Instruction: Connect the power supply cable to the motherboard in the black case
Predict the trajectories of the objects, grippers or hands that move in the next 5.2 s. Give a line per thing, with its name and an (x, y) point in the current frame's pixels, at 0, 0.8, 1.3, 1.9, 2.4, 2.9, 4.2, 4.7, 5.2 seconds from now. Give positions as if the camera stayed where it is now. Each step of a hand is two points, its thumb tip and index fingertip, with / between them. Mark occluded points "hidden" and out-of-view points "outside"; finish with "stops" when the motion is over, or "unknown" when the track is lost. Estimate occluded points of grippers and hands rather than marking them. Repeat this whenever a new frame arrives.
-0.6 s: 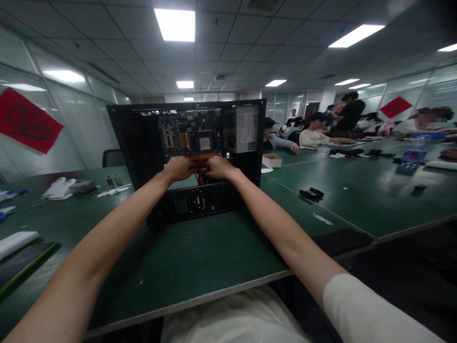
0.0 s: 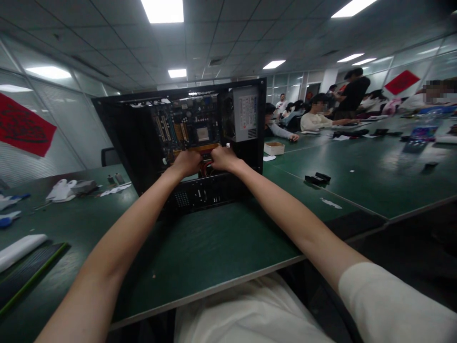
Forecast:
right hand: (213, 163)/(214, 159) (209, 160)/(204, 159) (211, 161)/(206, 157) (210, 162)/(207, 157) unknown

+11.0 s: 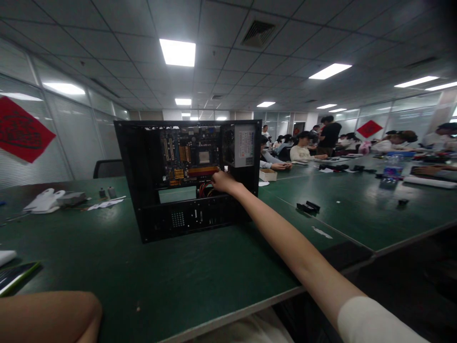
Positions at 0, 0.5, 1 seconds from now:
right hand: (213, 182)/(213, 183) (211, 180)/(213, 182) (222, 193)/(230, 193)

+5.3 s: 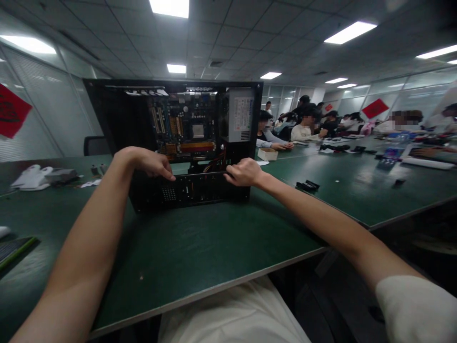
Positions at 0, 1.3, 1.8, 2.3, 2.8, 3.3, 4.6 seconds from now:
multicolored power supply cable bundle: (204, 167) (201, 145) (202, 153) (204, 155) (193, 150) (196, 162) (195, 164)
left hand: (176, 181)/(169, 181) (187, 158)/(190, 156) (192, 147)/(194, 144) (194, 147)/(193, 141) (186, 138)/(189, 134) (190, 156)/(194, 154) (192, 158)/(194, 157)
right hand: (224, 174)/(230, 173) (193, 96)/(193, 124) (192, 130)/(199, 142) (195, 138)/(197, 139) (200, 134)/(189, 132) (209, 152)/(206, 152) (203, 158)/(199, 157)

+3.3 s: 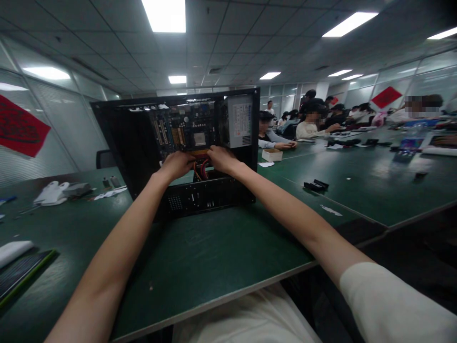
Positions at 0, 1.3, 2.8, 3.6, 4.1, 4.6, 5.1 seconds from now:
right hand: (212, 158)/(209, 158) (206, 165)/(202, 164) (204, 165)/(198, 164) (211, 163)/(208, 165) (213, 164)/(209, 165) (212, 165)/(209, 165) (207, 161)/(210, 164)

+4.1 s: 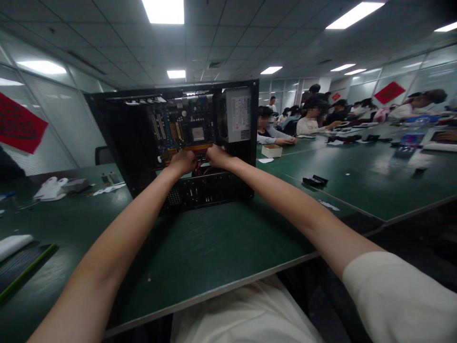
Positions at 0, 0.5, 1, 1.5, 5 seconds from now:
multicolored power supply cable bundle: (199, 166) (200, 165) (198, 166) (197, 170) (179, 163)
left hand: (194, 162)/(195, 165) (195, 162)/(195, 164) (194, 160)/(194, 163) (195, 164)/(189, 178) (178, 182)/(174, 185)
right hand: (211, 159)/(207, 160) (211, 160)/(208, 160) (206, 157)/(209, 160) (229, 175)/(233, 173) (222, 172)/(229, 172)

